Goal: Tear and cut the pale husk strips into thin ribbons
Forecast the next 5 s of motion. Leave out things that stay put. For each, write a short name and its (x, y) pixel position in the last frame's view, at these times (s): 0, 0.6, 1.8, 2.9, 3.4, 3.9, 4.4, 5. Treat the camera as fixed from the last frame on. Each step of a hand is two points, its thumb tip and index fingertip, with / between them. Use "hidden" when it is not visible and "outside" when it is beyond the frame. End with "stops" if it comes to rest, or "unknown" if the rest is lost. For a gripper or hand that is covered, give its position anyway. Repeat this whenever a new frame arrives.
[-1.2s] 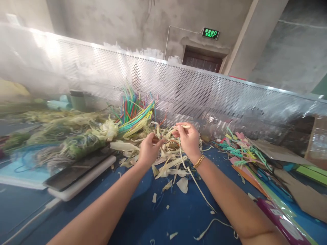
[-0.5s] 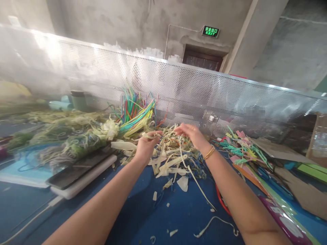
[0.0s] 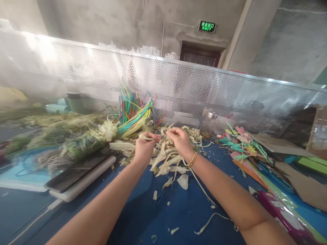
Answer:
pale twisted husk strip: (150, 139) (155, 134) (160, 140) (160, 134) (162, 135) (159, 133) (161, 133) (170, 131)
left hand: (163, 137)/(156, 139) (156, 135)/(147, 128) (158, 140)/(160, 141) (163, 140)/(160, 136) (161, 140)/(156, 135) (157, 136)/(154, 129) (161, 138)/(161, 139) (155, 132)/(152, 134)
right hand: (168, 132)/(167, 134) (167, 138)/(166, 137) (163, 142)/(161, 141) (163, 139)/(162, 139) (162, 142)/(164, 143) (163, 137)/(165, 140) (166, 139)/(164, 139) (172, 135)/(171, 135)

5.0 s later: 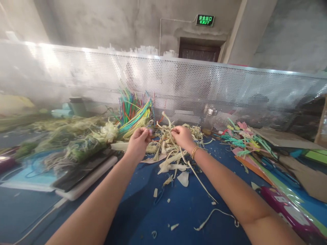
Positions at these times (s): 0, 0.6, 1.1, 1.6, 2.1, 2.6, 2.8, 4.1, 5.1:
pale twisted husk strip: (169, 129) (158, 133) (157, 133) (159, 133) (160, 133) (160, 135) (160, 136) (158, 141) (177, 111)
left hand: (152, 131)/(150, 134) (160, 137)/(158, 139) (155, 134)/(153, 138) (160, 136)/(158, 138) (160, 138)/(161, 140) (160, 138)/(160, 143) (161, 141)/(161, 144) (156, 140)/(157, 138) unknown
right hand: (171, 133)/(169, 134) (161, 138)/(160, 139) (160, 138)/(161, 141) (161, 138)/(162, 140) (163, 135)/(164, 138) (163, 137)/(165, 140) (163, 140)/(161, 136) (159, 142)/(161, 133) (174, 114)/(177, 113)

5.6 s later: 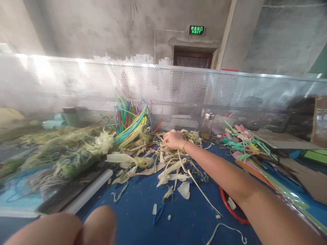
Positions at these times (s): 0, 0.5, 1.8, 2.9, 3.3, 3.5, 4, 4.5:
long yellowish husk strip: hidden hidden hidden (163, 143) (165, 141) (172, 139) (139, 142) (122, 141)
right hand: (164, 144)/(163, 143) (160, 141)/(161, 144) (184, 126)/(184, 133) (189, 118)/(187, 127) (162, 143)/(164, 148) (174, 133)/(172, 138) (170, 141)/(169, 138) (163, 122)/(162, 126)

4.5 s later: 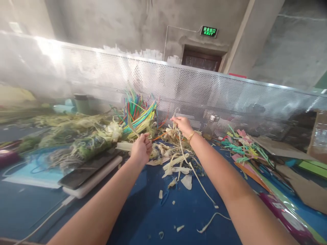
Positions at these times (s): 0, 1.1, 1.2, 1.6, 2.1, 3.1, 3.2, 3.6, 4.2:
long yellowish husk strip: (135, 131) (126, 128) (126, 129) (130, 127) (153, 129) (148, 131) (148, 131) (147, 130) (145, 131)
thin pale husk strip: hidden hidden hidden (173, 119) (171, 136) hidden hidden hidden hidden
wide cream husk piece: (176, 161) (176, 161) (176, 161) (176, 161) (176, 161) (171, 162) (170, 160) (183, 130) (172, 139)
left hand: (146, 134)/(148, 136) (143, 133)/(150, 135) (143, 133)/(149, 135) (149, 133)/(152, 134) (169, 143)/(164, 146) (162, 141)/(160, 140) (160, 139)/(160, 139) (157, 136)/(159, 137) (155, 136)/(158, 137)
right hand: (172, 118)/(170, 122) (169, 132)/(167, 132) (168, 135)/(166, 135) (173, 119)/(174, 118) (172, 136)/(175, 134) (175, 161)/(171, 161) (174, 156)/(172, 157) (183, 127)/(185, 130) (181, 134)/(180, 134)

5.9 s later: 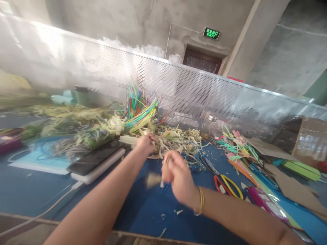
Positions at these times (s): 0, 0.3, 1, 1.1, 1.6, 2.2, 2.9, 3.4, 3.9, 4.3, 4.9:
long yellowish husk strip: (159, 129) (156, 131) (171, 128) (172, 128) (160, 127) (145, 123) (166, 127) (171, 129) (169, 128) (152, 125) (174, 129)
wide cream husk piece: (154, 180) (170, 142) (178, 142) (180, 142) (171, 138) (159, 142) (174, 138) (179, 138) (178, 139) hidden hidden
left hand: (149, 132)/(146, 133) (160, 132)/(158, 137) (176, 145)/(173, 147) (177, 147)/(175, 148) (171, 138)/(169, 141) (156, 129)/(151, 133) (174, 141)/(171, 143) (178, 146)/(172, 148) (177, 146)/(172, 147) (163, 130)/(158, 135) (181, 146)/(177, 148)
right hand: (166, 163)/(165, 168) (181, 128)/(183, 129) (180, 125)/(183, 125) (181, 125)/(184, 126) (168, 139)/(171, 142) (165, 147)/(165, 157) (173, 145)/(174, 147) (175, 145)/(175, 146) (178, 144)/(178, 143) (224, 139)/(222, 138) (181, 138)/(179, 142)

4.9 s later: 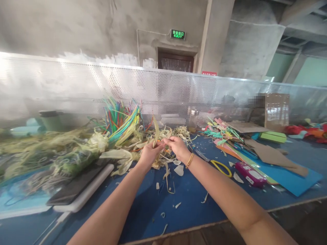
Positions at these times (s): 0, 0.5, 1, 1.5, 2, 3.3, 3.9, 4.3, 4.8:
long yellowish husk strip: (156, 131) (156, 131) (159, 133) (160, 147) (166, 137) (146, 133) (149, 133) (147, 133) (132, 135)
left hand: (167, 145)/(164, 148) (166, 145)/(162, 148) (163, 141)/(163, 147) (159, 143)/(164, 143) (168, 146)/(167, 151) (157, 137)/(163, 138) (159, 141)/(162, 141) (161, 141)/(161, 140) (148, 134)/(147, 136)
right hand: (165, 138)/(165, 142) (200, 121)/(196, 126) (175, 129)/(174, 133) (162, 143)/(165, 143) (166, 136)/(167, 141) (182, 129)/(183, 131) (180, 151)/(182, 151) (174, 138)/(174, 140) (175, 145)/(177, 146)

